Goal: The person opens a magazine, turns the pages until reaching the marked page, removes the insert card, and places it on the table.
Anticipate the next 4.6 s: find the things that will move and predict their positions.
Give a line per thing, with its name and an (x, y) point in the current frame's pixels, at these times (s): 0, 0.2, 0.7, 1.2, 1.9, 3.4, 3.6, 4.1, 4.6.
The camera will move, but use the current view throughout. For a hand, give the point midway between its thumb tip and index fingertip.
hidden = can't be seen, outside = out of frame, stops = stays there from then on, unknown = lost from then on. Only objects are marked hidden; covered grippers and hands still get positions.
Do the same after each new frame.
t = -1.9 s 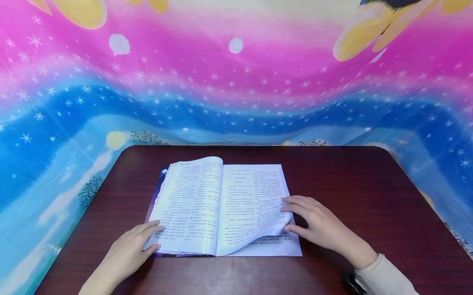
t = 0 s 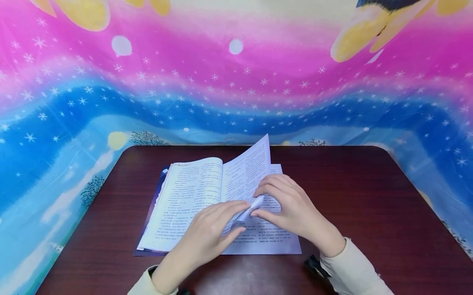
left hand: (251, 219) (253, 217) (245, 208) (220, 205) (182, 212) (159, 237) stops
right hand: (255, 207) (255, 207) (257, 202) (271, 206) (283, 225) (293, 237) (293, 237) (290, 234) (285, 228)

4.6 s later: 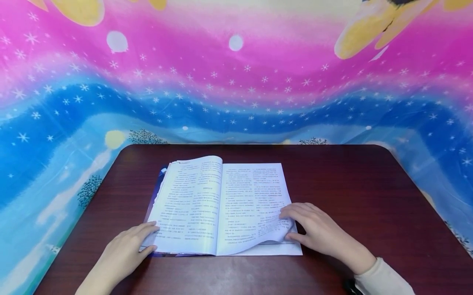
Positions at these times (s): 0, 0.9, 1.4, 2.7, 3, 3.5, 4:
left hand: (158, 242) (165, 232) (200, 217) (247, 211) (238, 209) (208, 207) (185, 211)
right hand: (286, 229) (273, 210) (264, 206) (253, 203) (256, 199) (267, 208) (277, 217)

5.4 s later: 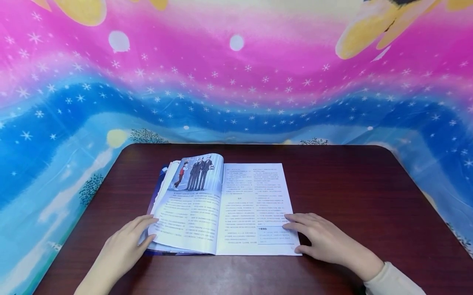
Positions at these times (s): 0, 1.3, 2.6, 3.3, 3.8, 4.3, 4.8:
left hand: (157, 230) (163, 236) (179, 228) (227, 222) (251, 221) (250, 214) (240, 212)
right hand: (292, 240) (292, 237) (279, 217) (264, 211) (257, 211) (253, 210) (258, 203)

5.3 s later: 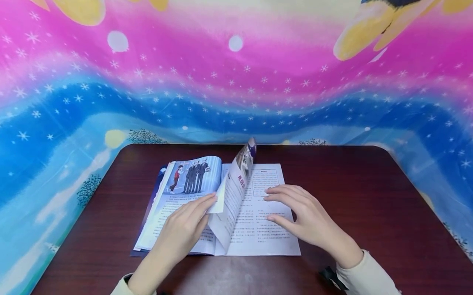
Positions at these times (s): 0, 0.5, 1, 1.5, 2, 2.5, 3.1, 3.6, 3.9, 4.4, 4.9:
left hand: (214, 207) (190, 208) (171, 214) (160, 221) (161, 230) (165, 240) (165, 240) (164, 237) (167, 233) (210, 221) (249, 225)
right hand: (268, 210) (279, 215) (288, 225) (290, 232) (291, 238) (291, 238) (290, 234) (285, 225) (280, 218) (269, 212) (262, 210)

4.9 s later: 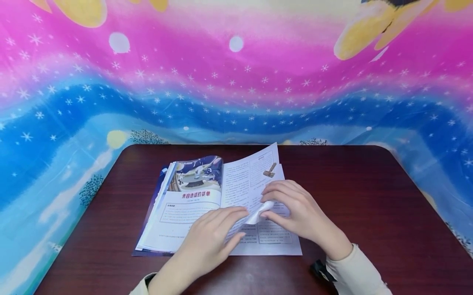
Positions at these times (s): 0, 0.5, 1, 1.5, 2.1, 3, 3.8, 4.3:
left hand: (250, 225) (256, 218) (244, 211) (214, 209) (186, 209) (167, 224) (167, 238) (167, 239)
right hand: (263, 209) (260, 209) (262, 201) (271, 208) (283, 220) (292, 235) stops

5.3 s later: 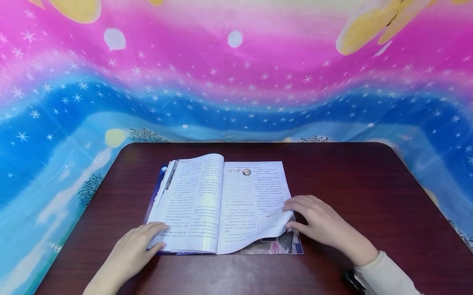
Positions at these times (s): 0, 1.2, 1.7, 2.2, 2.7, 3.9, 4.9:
left hand: (168, 237) (241, 224) (252, 216) (245, 214) (227, 214) (171, 212) (160, 227)
right hand: (288, 219) (265, 204) (257, 203) (255, 201) (263, 202) (287, 223) (294, 237)

